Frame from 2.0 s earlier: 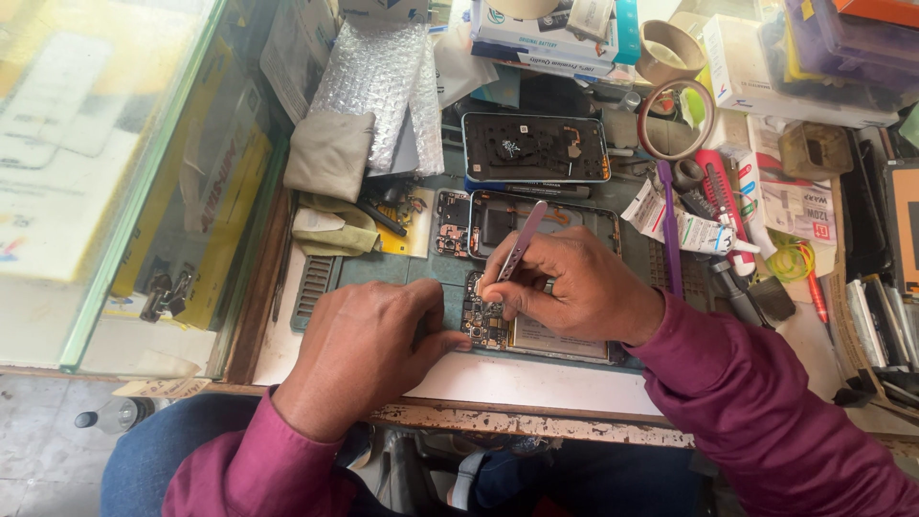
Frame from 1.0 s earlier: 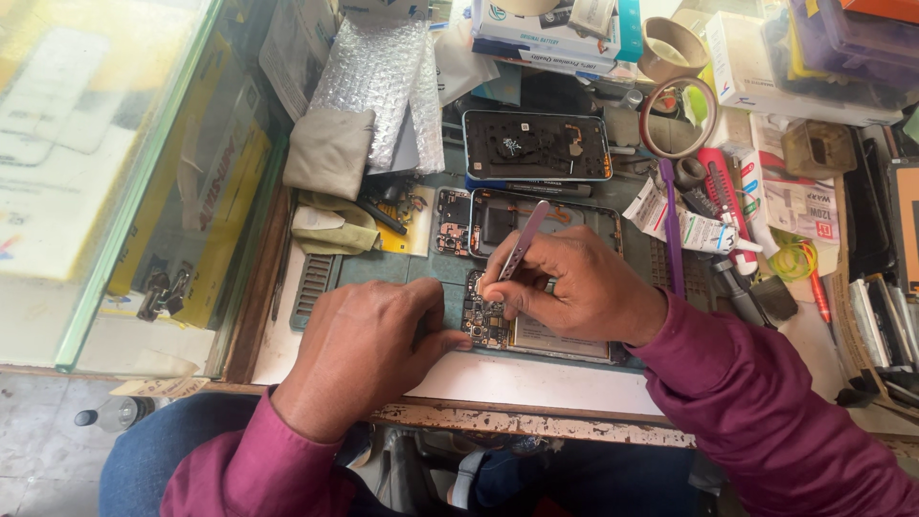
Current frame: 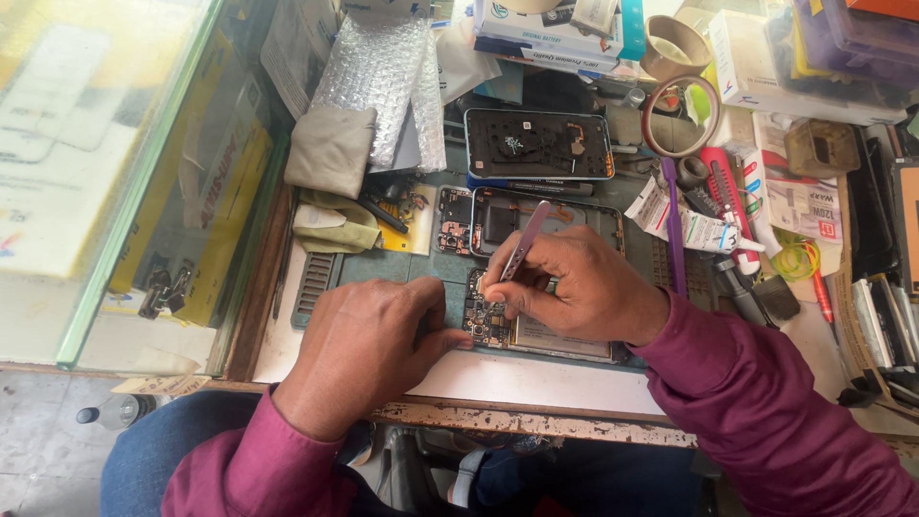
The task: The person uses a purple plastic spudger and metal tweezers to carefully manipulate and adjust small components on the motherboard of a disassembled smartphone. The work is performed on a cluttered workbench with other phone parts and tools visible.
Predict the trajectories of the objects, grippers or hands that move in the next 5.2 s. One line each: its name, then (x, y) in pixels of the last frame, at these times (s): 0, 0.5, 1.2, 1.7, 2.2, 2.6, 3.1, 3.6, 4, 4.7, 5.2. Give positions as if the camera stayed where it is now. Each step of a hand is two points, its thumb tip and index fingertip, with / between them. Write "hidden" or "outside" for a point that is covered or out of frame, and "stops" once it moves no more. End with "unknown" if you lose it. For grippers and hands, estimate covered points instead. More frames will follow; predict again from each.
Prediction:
metal tweezers: (523, 248) (524, 248) (521, 247) (522, 246) (538, 233) (526, 245) (526, 246) (526, 243) (526, 241) (523, 241) (521, 256)
right hand: (494, 294)/(493, 285) (493, 296)/(494, 284) (490, 294)/(492, 283) (492, 293)/(493, 281) (502, 276)/(503, 264) (493, 288)/(495, 279) (496, 287)/(499, 274) (495, 287)/(499, 276) (496, 284)/(500, 273) (493, 290)/(502, 271) (489, 298)/(497, 279)

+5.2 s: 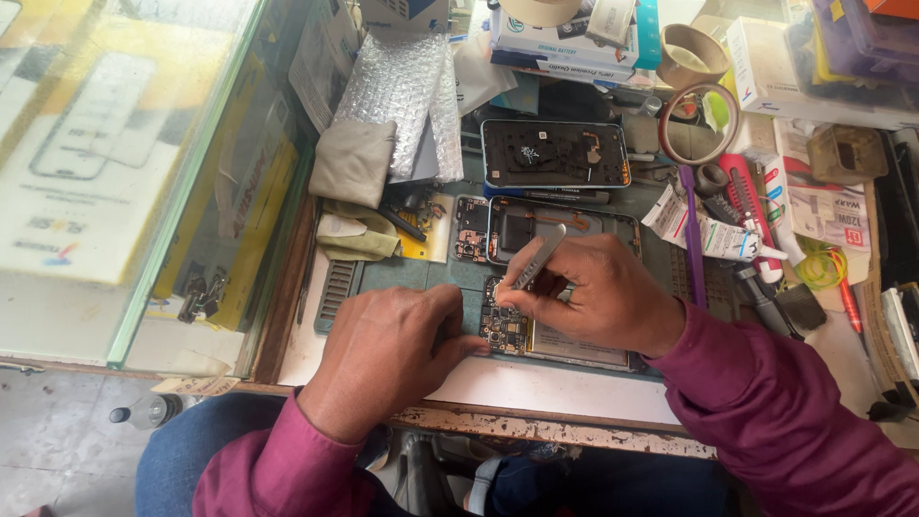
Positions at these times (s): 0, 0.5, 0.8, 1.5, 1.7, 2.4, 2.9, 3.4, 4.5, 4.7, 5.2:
metal tweezers: (536, 263) (542, 272) (543, 266) (541, 270) (538, 266) (531, 274) (535, 284) (539, 283) (549, 269) (559, 254) (551, 273)
right hand: (504, 305)/(512, 286) (508, 307)/(508, 293) (507, 306)/(510, 290) (509, 306)/(506, 292) (506, 309)/(510, 288) (504, 318)/(505, 292) (508, 326)/(511, 297) (509, 325)/(509, 300) (512, 309)/(519, 291) (514, 296)/(518, 281) (505, 313)/(523, 291)

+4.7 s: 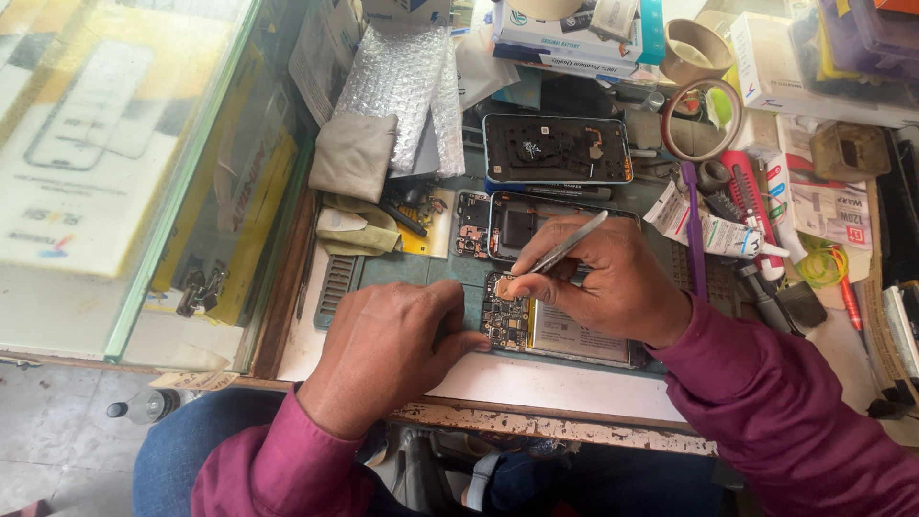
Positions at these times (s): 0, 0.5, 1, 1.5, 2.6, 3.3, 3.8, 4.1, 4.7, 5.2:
metal tweezers: (560, 250) (552, 270) (562, 280) (563, 280) (563, 280) (588, 255) (571, 263) (570, 263) (563, 265) (550, 273)
right hand: (515, 292)/(519, 277) (505, 309)/(523, 288) (506, 310)/(530, 294) (504, 310)/(531, 294) (504, 306)/(535, 294) (522, 280)/(540, 274) (519, 305)/(535, 285) (517, 309)/(532, 286) (513, 312)/(520, 288) (504, 317)/(512, 292)

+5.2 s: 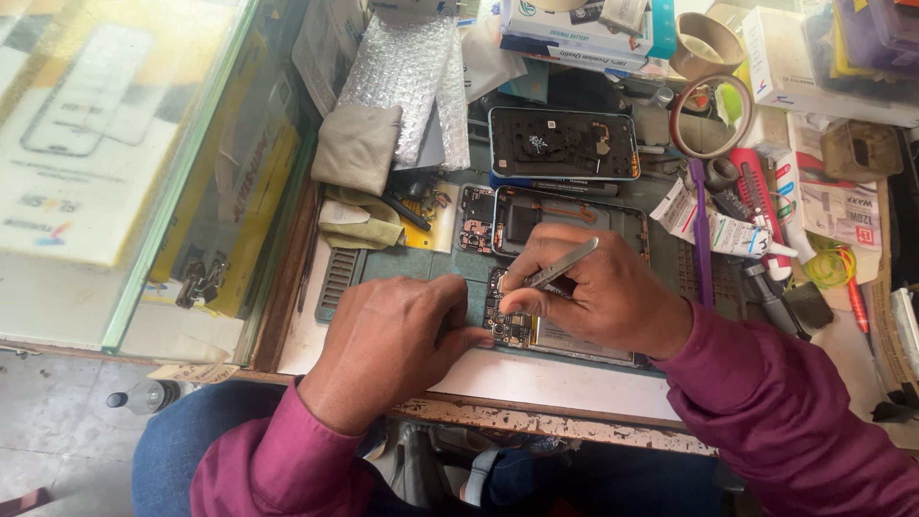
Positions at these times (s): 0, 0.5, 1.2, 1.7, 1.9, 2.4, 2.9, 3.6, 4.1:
metal tweezers: (554, 270) (557, 263) (544, 267) (539, 264) (540, 266) (584, 236) (595, 243) (573, 258) (582, 279)
right hand: (507, 314)/(515, 288) (508, 304)/(517, 291) (499, 308)/(508, 293) (496, 306)/(504, 295) (496, 306)/(507, 296) (521, 268)/(528, 263) (545, 246)/(530, 234) (541, 295)/(538, 276) (540, 309)/(548, 290)

